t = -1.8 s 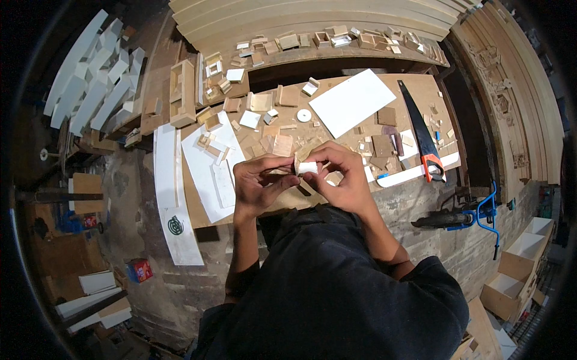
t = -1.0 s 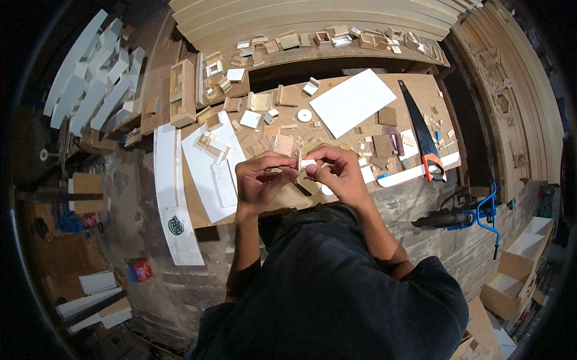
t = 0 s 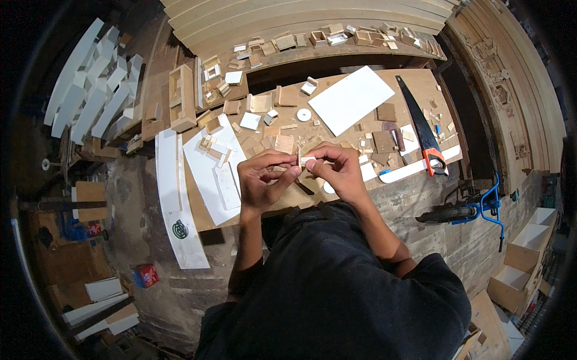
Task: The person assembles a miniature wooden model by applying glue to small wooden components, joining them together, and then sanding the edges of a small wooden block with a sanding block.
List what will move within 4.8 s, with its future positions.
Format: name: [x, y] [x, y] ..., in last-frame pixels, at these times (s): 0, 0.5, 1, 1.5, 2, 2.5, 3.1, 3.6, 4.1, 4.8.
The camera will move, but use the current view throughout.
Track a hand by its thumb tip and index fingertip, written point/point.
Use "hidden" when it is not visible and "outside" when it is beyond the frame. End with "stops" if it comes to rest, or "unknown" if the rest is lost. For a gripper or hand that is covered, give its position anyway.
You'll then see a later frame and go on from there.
small white-topped miniature furniture piece: [306, 161] [305, 160] [306, 160] [306, 160] [306, 160] [306, 160] [303, 166] [300, 167] [307, 153] [326, 184]
left hand: [296, 167]/[293, 155] [297, 168]/[292, 154] [296, 168]/[294, 154] [295, 166]/[293, 153] [294, 165]/[294, 155] [296, 166]/[294, 155] [293, 177]/[290, 157] [290, 178]/[288, 156] [282, 175]/[281, 157] [275, 222]/[277, 213]
right hand: [308, 163]/[305, 160] [308, 162]/[305, 160] [309, 163]/[306, 160] [310, 162]/[306, 159] [309, 163]/[305, 159] [307, 165]/[305, 159] [305, 176]/[306, 160] [307, 178]/[306, 161] [311, 160]/[310, 154] [321, 187]/[327, 180]

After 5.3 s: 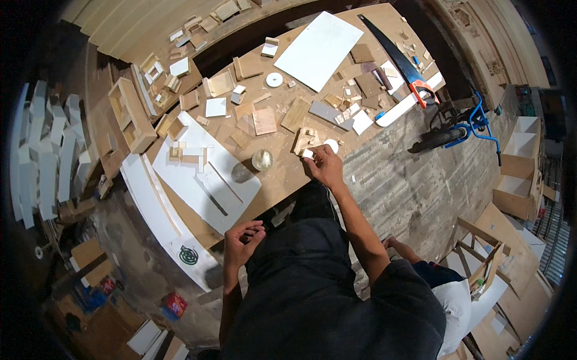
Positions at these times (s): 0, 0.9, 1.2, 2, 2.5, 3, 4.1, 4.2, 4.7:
small white-topped miniature furniture piece: [308, 154] [342, 140] [341, 130] [337, 126] [344, 124] [337, 116] [339, 107] [341, 108] [361, 121]
miniature wooden room model: [306, 141] [306, 141] [309, 145] [310, 135] [334, 124] [331, 122] [342, 114] [344, 115] [372, 130]
left hand: [263, 232]/[260, 222] [322, 167]/[289, 149] [320, 160]/[290, 145] [324, 154]/[288, 136] [357, 136]/[302, 107] [357, 130]/[298, 97] [369, 128]/[309, 87] [366, 130]/[308, 85] [376, 156]/[322, 91]
right hand: [307, 159]/[311, 150] [341, 146]/[344, 134] [342, 138]/[343, 128] [341, 137]/[340, 125] [346, 142]/[349, 116] [338, 133]/[344, 105] [342, 130]/[353, 99] [349, 128]/[360, 98] [393, 145]/[380, 82]

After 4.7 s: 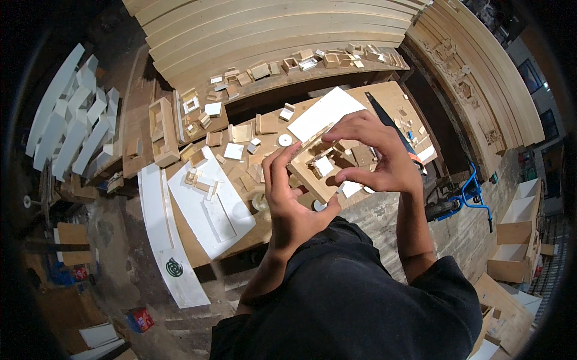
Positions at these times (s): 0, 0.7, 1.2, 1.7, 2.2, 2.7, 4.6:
right hand: [339, 179]/[329, 139] [331, 183]/[318, 152] [329, 183]/[317, 153] [325, 180]/[313, 151] [325, 179]/[313, 151] [326, 178]/[314, 148] [323, 167]/[305, 146]

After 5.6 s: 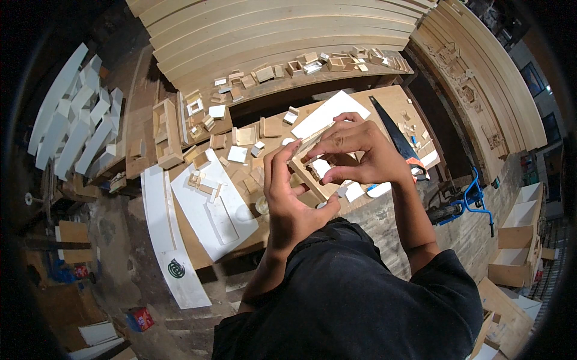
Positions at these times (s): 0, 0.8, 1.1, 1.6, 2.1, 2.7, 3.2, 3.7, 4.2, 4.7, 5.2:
small white-topped miniature furniture piece: [320, 166] [321, 166] [320, 165] [321, 165] [319, 165] [318, 164] [319, 162] [317, 160] [314, 161] stops
miniature wooden room model: [318, 168] [319, 167] [318, 166] [320, 166] [319, 167] [319, 166] [325, 161] [312, 153] stops
left hand: [334, 191]/[301, 143] [334, 190]/[301, 143] [334, 189]/[301, 142] [335, 189]/[300, 141] [335, 189]/[301, 141] [335, 190]/[297, 143] [335, 187]/[296, 142] [337, 179]/[294, 135] [334, 175]/[292, 136] [330, 174]/[289, 136] [335, 179]/[290, 137]
right hand: [328, 185]/[311, 155] [328, 186]/[310, 154] [327, 183]/[311, 155] [329, 182]/[313, 155] [327, 179]/[313, 157] [326, 177]/[310, 151] [337, 150]/[329, 127] [321, 171]/[325, 152] [319, 170]/[320, 155] [313, 170]/[315, 155] [323, 169]/[325, 151]

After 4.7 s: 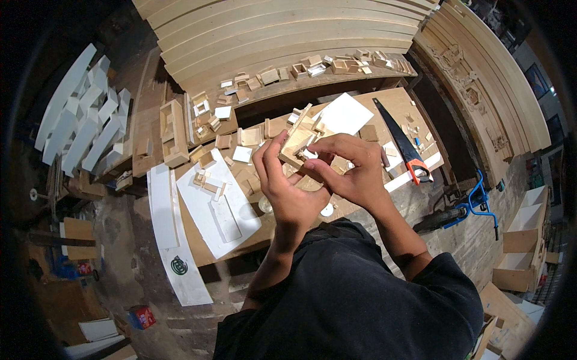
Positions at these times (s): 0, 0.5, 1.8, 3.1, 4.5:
small white-topped miniature furniture piece: [308, 154] [309, 154] [303, 162] [259, 157] [188, 181]
miniature wooden room model: [305, 148] [309, 148] [311, 158] [275, 148] [193, 173]
left hand: [328, 169]/[287, 131] [332, 174]/[289, 133] [326, 190]/[280, 142] [284, 179]/[243, 141] [199, 214]/[171, 178]
right hand: [311, 164]/[313, 149] [320, 163]/[322, 145] [339, 165]/[336, 148] [312, 146]/[303, 163] [214, 167]/[216, 178]

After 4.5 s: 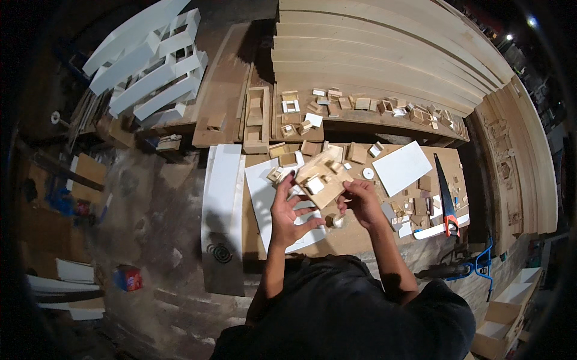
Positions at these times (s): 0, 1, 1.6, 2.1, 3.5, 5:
small white-topped miniature furniture piece: [315, 185] [329, 171] [290, 181] [258, 195] [257, 195] [260, 198]
miniature wooden room model: [323, 180] [333, 168] [295, 177] [264, 189] stops
left hand: [323, 221]/[291, 175] [293, 209]/[278, 205] [292, 222]/[280, 214] [296, 232]/[276, 219] [233, 211]/[210, 194] [234, 210]/[210, 194]
right hand: [347, 182]/[343, 192] [359, 172]/[354, 185] [311, 178]/[313, 189] [274, 187]/[276, 194] [268, 181]/[266, 188] [274, 193]/[277, 193]

